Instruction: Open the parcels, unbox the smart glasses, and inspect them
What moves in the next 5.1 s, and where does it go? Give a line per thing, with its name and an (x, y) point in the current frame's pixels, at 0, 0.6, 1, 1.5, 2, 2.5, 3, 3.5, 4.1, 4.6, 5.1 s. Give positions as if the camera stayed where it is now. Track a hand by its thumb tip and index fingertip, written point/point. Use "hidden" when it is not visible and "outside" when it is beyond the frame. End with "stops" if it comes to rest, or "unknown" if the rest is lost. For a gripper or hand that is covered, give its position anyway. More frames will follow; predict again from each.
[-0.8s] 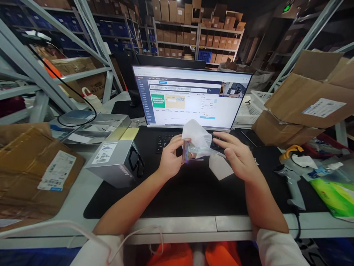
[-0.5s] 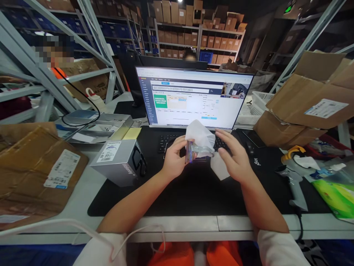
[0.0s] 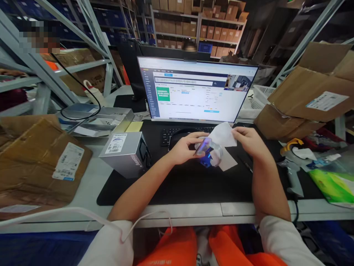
smart glasses with tinted visor lens: (207, 150) (199, 131) (198, 130) (193, 128) (198, 135) (203, 141) (201, 144) (218, 165) (212, 142) (212, 141) (208, 146)
translucent white protective wrap: (222, 139) (223, 154) (207, 152) (208, 146) (206, 140) (211, 136) (209, 139) (227, 168) (216, 155) (207, 153) (204, 161)
left hand: (207, 157)/(208, 145) (201, 136)/(199, 131) (196, 137)/(191, 135) (195, 135)/(186, 131) (202, 141)/(193, 127) (202, 145)/(196, 135) (200, 145)/(195, 136) (214, 165)/(218, 146) (204, 152)/(209, 150) (200, 147)/(200, 148) (200, 150)/(194, 151)
right hand: (228, 131)/(227, 137) (226, 149)/(233, 155) (210, 141)/(214, 150) (212, 137)/(212, 149) (215, 141)/(216, 150) (218, 136)/(217, 148) (205, 150)/(206, 160) (210, 153)/(217, 160) (214, 138)/(215, 145) (209, 140)/(211, 144) (213, 141)/(217, 149)

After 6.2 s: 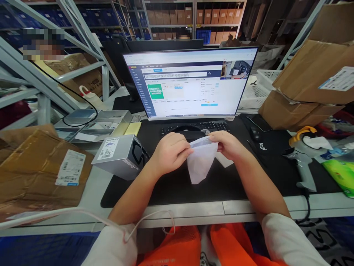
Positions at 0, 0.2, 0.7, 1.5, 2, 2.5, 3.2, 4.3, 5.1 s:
smart glasses with tinted visor lens: (201, 144) (199, 135) (204, 150) hidden hidden (263, 146) (212, 153) (202, 153) (199, 151)
translucent white protective wrap: (201, 159) (201, 148) (204, 158) (233, 147) (229, 159) (260, 149) (212, 153) (205, 153) (202, 150)
grey drawstring pouch: hidden hidden hidden (214, 111) (198, 152) (200, 159) (191, 152) (187, 160) (160, 156)
left hand: (193, 150)/(189, 154) (185, 142)/(186, 145) (201, 152)/(201, 149) (217, 90)/(215, 96) (199, 131)/(205, 135) (192, 159)/(205, 153) (198, 161)/(204, 142) (191, 167)/(194, 149) (185, 149)/(196, 143)
right hand: (206, 140)/(218, 145) (217, 139)/(205, 135) (196, 155)/(199, 158) (225, 131)/(218, 139) (218, 150)/(210, 155) (313, 123)/(285, 132) (228, 149)/(219, 157) (212, 149)/(206, 157) (201, 143)/(196, 150)

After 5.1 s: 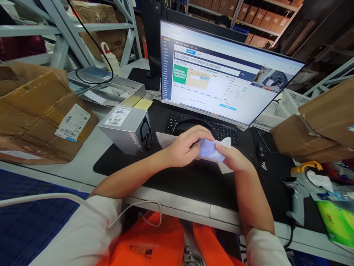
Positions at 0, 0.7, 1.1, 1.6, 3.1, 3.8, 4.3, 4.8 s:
translucent white protective wrap: (212, 150) (212, 153) (201, 152) (202, 161) hidden hidden hidden hidden
grey drawstring pouch: (171, 142) (194, 152) (204, 157) (203, 162) (196, 159) (204, 158) (190, 142) (197, 145)
left hand: (198, 144)/(213, 142) (200, 154)/(218, 151) (212, 158)/(211, 137) (200, 154)/(209, 145) (198, 147)/(203, 150) (196, 144)/(199, 146) (186, 115)/(167, 124) (173, 93)/(161, 113)
right hand: (215, 144)/(205, 148) (210, 146)/(208, 154) (204, 150)/(208, 157) (206, 157)/(208, 156) (200, 163)/(201, 165) (231, 150)/(232, 162) (241, 139)/(250, 151) (256, 140)/(250, 134)

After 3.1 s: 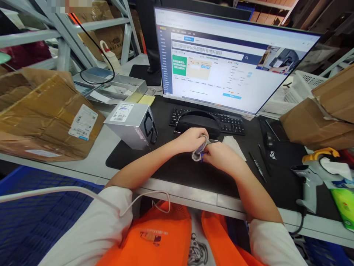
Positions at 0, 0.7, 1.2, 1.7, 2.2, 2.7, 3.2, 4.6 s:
grey drawstring pouch: (200, 150) (207, 149) (194, 134) (203, 136) (201, 131) (191, 155) (241, 131) (200, 163)
black zippered glasses case: (197, 122) (197, 122) (197, 122) (197, 122) (197, 122) (197, 122) (201, 126) (199, 161)
left hand: (201, 138)/(207, 141) (200, 135)/(203, 137) (186, 105)/(169, 116) (171, 84)/(161, 105) (153, 78)/(149, 104) (208, 128)/(203, 145) (198, 129)/(192, 124) (184, 159)/(191, 149)
right hand: (204, 154)/(206, 156) (235, 138)/(236, 151) (246, 127)/(255, 139) (262, 127)/(256, 121) (252, 131)/(246, 126) (186, 162)/(183, 146) (264, 118)/(266, 130) (220, 161)/(219, 172)

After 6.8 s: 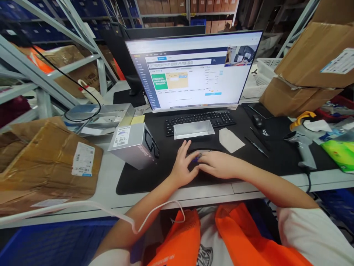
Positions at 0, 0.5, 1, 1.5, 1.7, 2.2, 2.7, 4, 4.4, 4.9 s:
black zippered glasses case: (202, 160) (206, 157) (197, 159) (209, 157) (208, 157) (211, 163) (215, 161) (209, 133) (196, 125) (194, 127)
left hand: (197, 165)/(199, 154) (201, 168)/(194, 165) (195, 172)/(193, 158) (191, 161)/(191, 164) (192, 158)/(189, 168) (218, 160)/(213, 167) (212, 176)/(207, 153) (207, 155)/(203, 143) (180, 130)/(173, 118) (183, 132)/(177, 123)
right hand: (198, 167)/(199, 168) (223, 170)/(223, 161) (203, 171)/(193, 143) (219, 165)/(209, 141) (218, 167)/(208, 142) (205, 173)/(199, 161) (220, 155)/(226, 161) unknown

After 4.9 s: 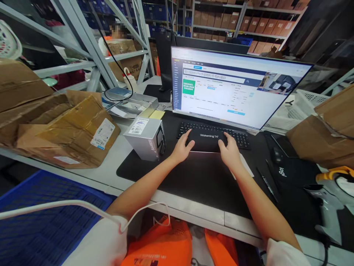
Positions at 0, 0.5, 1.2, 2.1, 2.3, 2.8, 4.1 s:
black zippered glasses case: (206, 140) (208, 145) (202, 163) (199, 154) (211, 148) (197, 152) (208, 150)
silver inner box tray: (206, 151) (207, 152) (205, 173) (193, 158) (202, 147) (194, 154) (200, 146)
silver box sleeve with glasses print: (145, 138) (145, 138) (145, 138) (146, 128) (168, 125) (170, 130) (173, 130)
left hand: (194, 140)/(191, 129) (193, 146)/(191, 137) (199, 149)/(191, 152) (138, 126)/(127, 122) (147, 119)/(153, 122) (155, 126)/(150, 123) (153, 124)/(155, 127)
right hand: (221, 140)/(223, 133) (219, 144)/(221, 141) (196, 178)/(200, 154) (198, 167)/(200, 147) (201, 161)/(210, 140) (196, 164)/(197, 147) (201, 161)/(205, 143)

